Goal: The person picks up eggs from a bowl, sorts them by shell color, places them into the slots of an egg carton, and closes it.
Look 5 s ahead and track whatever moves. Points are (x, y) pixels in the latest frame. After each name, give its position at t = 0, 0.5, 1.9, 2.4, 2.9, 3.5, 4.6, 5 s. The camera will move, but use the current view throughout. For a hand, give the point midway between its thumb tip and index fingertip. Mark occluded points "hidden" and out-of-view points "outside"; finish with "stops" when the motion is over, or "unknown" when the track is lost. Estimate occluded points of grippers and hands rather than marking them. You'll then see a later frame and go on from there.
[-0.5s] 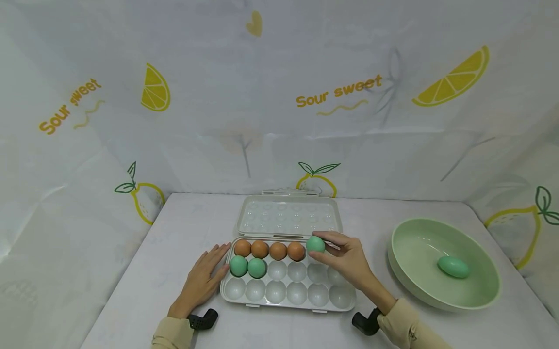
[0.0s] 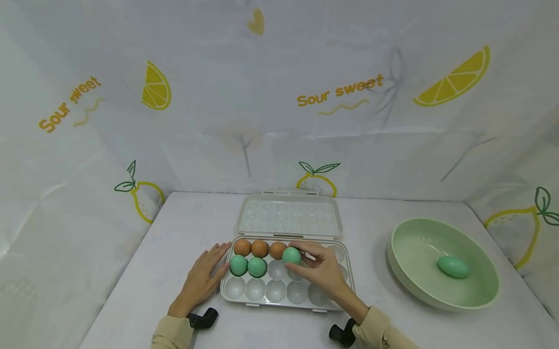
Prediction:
green egg: (292, 257) (278, 266) stops
right hand: (295, 257) (282, 265) (280, 269) (283, 266) (309, 258) (343, 244) (399, 240) (424, 244)

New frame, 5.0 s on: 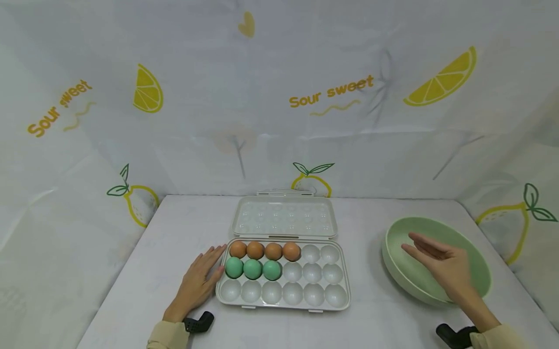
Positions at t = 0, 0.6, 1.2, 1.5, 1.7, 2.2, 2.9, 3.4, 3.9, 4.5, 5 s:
green egg: (447, 264) (447, 264) (446, 266) (445, 267) (445, 269) (443, 266) (425, 251) (416, 237) (401, 234) (376, 237) (350, 239)
right hand: (417, 242) (446, 253) (444, 265) (442, 271) (441, 275) (440, 269) (427, 247) (420, 237) (407, 233) (382, 235) (356, 239)

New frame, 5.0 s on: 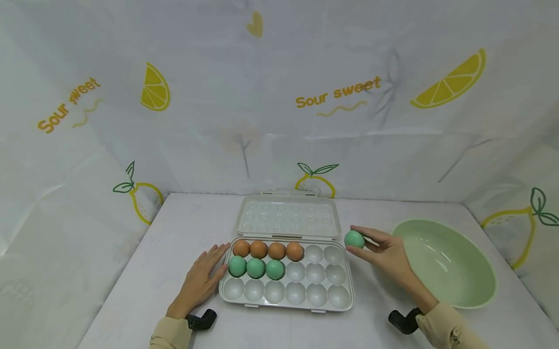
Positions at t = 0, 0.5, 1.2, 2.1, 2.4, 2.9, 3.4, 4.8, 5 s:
green egg: (354, 240) (324, 251) (297, 266) (296, 269) stops
right hand: (360, 240) (328, 252) (300, 265) (297, 271) (297, 271) (296, 271) (334, 238) (347, 240) (347, 239)

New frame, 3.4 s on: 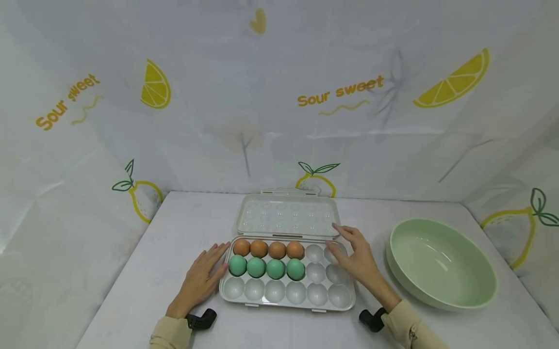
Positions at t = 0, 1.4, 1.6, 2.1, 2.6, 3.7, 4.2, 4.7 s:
white plastic egg carton with hinged lid: (287, 260) (287, 259) (287, 258) (287, 253) (288, 258) (288, 269) stops
right hand: (335, 237) (348, 239) (348, 238) (351, 238) (358, 236) (352, 257) (347, 284) (336, 294)

